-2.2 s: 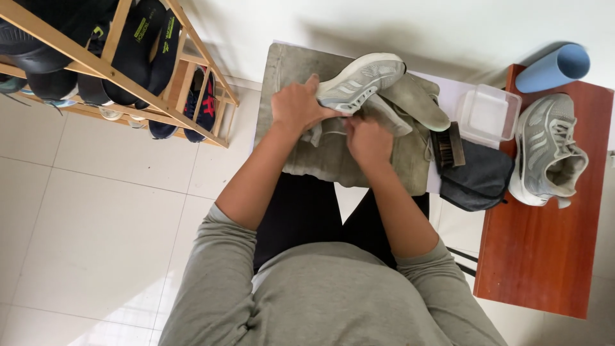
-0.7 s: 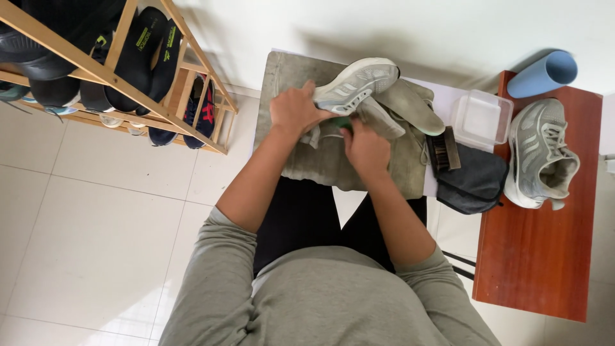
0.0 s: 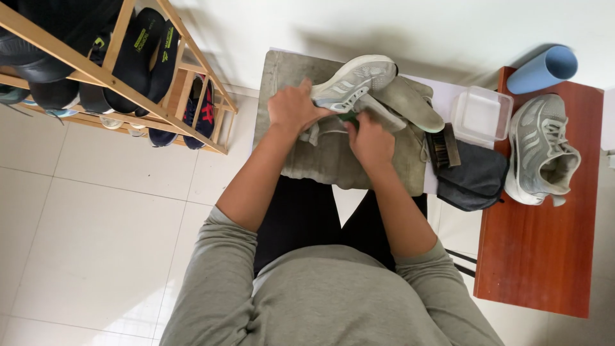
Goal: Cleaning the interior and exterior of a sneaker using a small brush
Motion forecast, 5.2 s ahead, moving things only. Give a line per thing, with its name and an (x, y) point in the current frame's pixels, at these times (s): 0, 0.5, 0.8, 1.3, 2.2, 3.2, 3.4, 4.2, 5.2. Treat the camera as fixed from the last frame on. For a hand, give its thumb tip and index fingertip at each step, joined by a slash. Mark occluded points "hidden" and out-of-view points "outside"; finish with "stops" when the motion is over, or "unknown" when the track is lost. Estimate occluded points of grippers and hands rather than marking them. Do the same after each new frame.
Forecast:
grey unlaced sneaker: (348, 89) (348, 89) (348, 91) (346, 88) (347, 90) (348, 86) (348, 89) (348, 88) (333, 113)
small green brush: (350, 118) (331, 126) (344, 122) (322, 129) (345, 119) (330, 127) (343, 124) (326, 130) (423, 117)
left hand: (335, 109)/(309, 80) (335, 113)/(309, 86) (337, 114)/(311, 89) (336, 112)/(308, 88) (333, 114)/(308, 88) (334, 111)/(306, 95) (335, 114)/(308, 90) (330, 113)/(306, 86) (322, 115)/(317, 107)
right hand: (348, 126)/(359, 122) (333, 134)/(343, 130) (342, 127)/(351, 121) (318, 139)/(323, 135) (346, 122)/(350, 118) (331, 136)/(336, 133) (343, 128)/(346, 124) (322, 145)/(324, 137) (396, 117)/(399, 118)

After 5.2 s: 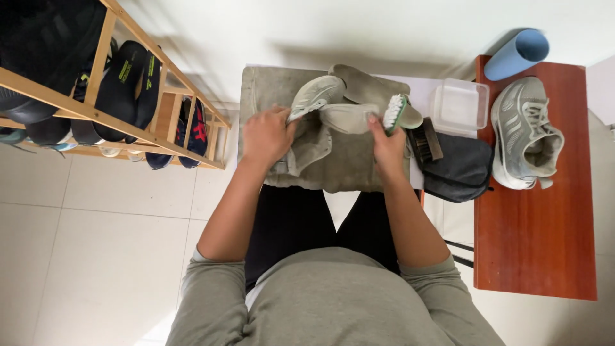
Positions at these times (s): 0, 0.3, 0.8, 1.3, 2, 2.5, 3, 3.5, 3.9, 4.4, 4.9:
grey unlaced sneaker: (306, 120) (299, 130) (312, 143) (311, 158) (340, 131) (337, 85) (327, 74) (318, 77) (311, 81) (281, 93) (267, 123)
small green brush: (394, 114) (369, 128) (377, 145) (378, 149) (367, 137) (359, 148) (354, 136) (343, 133) (322, 122) (305, 106) (283, 144)
left hand: (294, 124)/(290, 116) (293, 124)/(290, 121) (333, 179)/(333, 163) (302, 201)/(283, 159) (354, 100)/(312, 115) (377, 46)/(374, 40) (348, 36)/(355, 32) (330, 37)/(339, 35) (312, 55)/(328, 35) (258, 78)/(271, 44) (217, 152)/(230, 117)
right hand: (367, 117)/(372, 118) (356, 136)/(364, 147) (371, 155)/(379, 161) (372, 161)/(383, 168) (358, 145)/(368, 159) (348, 153)/(356, 166) (343, 145)/(358, 132) (335, 145)/(344, 130) (306, 139)/(310, 114) (295, 133)/(315, 126) (290, 159)/(274, 136)

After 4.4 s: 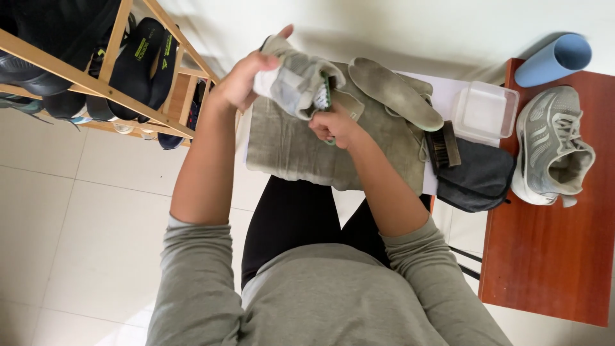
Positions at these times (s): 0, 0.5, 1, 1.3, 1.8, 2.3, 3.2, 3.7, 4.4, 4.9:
grey unlaced sneaker: (301, 82) (283, 112) (321, 114) (323, 120) (327, 135) (329, 132) (325, 126) (330, 129) (342, 136) (344, 136)
small green brush: (325, 98) (298, 135) (324, 152) (342, 147) (341, 169) (344, 172) (317, 144) (316, 172) (344, 176) hidden
left hand: (278, 64)/(295, 27) (229, 137)/(245, 102) (262, 139)/(285, 104) (284, 145)/(290, 111) (318, 136)/(306, 120) (303, 121)/(293, 102) (308, 174)/(298, 137) (311, 176)/(304, 152) (316, 178)/(330, 164) (317, 177)/(332, 162)
right hand: (312, 125)/(332, 120) (303, 153)/(289, 127) (312, 159)/(311, 138) (323, 146)/(338, 152) (329, 159)/(345, 178) (328, 164)/(338, 172) (325, 152)/(325, 132) (324, 178)/(320, 173) (345, 180)/(350, 178) (351, 179)/(354, 179)

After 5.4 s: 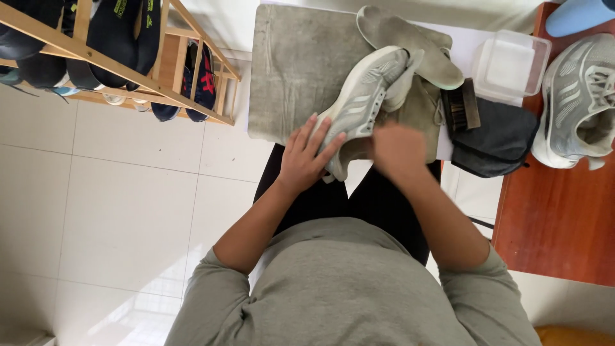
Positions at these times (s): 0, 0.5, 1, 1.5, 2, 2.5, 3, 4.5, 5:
grey unlaced sneaker: (360, 106) (356, 102) (340, 85) (335, 82) (319, 78) (328, 76) (322, 85) stops
small green brush: hidden hidden (380, 103) (369, 102) (355, 83) (332, 39) (338, 32) (320, 55) (317, 49)
left hand: (330, 152)/(346, 135) (323, 148)/(335, 124) (323, 132)/(301, 80) (309, 107)/(294, 75) (268, 73)/(288, 49) (294, 58)/(265, 34) (298, 13)/(302, 8) unknown
right hand: (370, 141)/(379, 141) (368, 148)/(370, 148) (391, 113)/(391, 93) (376, 110)/(375, 96) (357, 96)/(362, 76) (322, 55)/(336, 22) (332, 57)/(335, 23) (332, 59)/(325, 34) (333, 53)/(325, 35)

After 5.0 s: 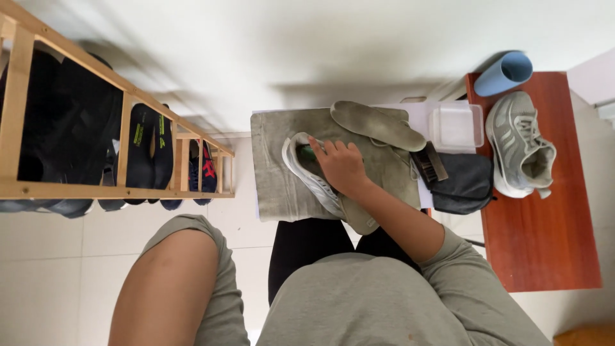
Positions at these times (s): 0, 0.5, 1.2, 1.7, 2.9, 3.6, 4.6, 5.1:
grey unlaced sneaker: (319, 179) (319, 179) (331, 183) (332, 190) (328, 181) (329, 198) stops
small green brush: (307, 152) (308, 157) (324, 156) (320, 156) (318, 155) (320, 170) (318, 162) (308, 166)
right hand: (321, 152)/(313, 141) (317, 149)/(319, 156) (335, 159)/(338, 160) (324, 154)/(333, 154) (324, 165)/(327, 150) (329, 181)/(325, 165) (329, 164)/(331, 164) (322, 164)/(328, 173)

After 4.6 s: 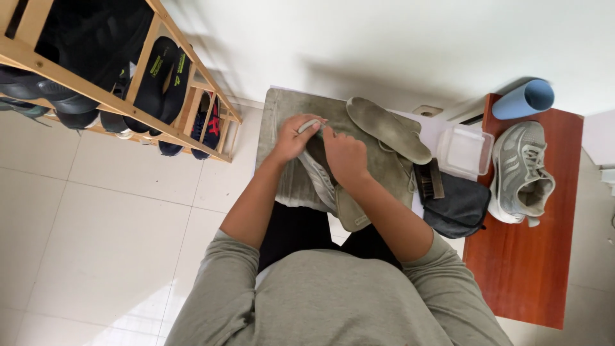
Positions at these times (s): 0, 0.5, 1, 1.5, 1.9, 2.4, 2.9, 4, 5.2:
small green brush: (323, 132) (312, 133) (314, 124) (314, 126) (313, 141) (309, 125) (310, 124) (311, 126) (320, 121)
left hand: (320, 122)/(325, 121) (309, 108)/(325, 112) (303, 110)/(320, 114) (304, 111)/(321, 117) (303, 111)/(320, 117) (298, 110)/(319, 118) (298, 110)/(316, 115) (300, 110)/(316, 118) (321, 130)/(315, 125)
right hand: (332, 137)/(334, 137) (326, 135)/(329, 145) (333, 125)/(334, 139) (336, 124)/(337, 140) (329, 136)/(333, 148) (323, 130)/(328, 144) (316, 126)/(333, 134) (320, 127)/(335, 139) (332, 125)/(345, 146)

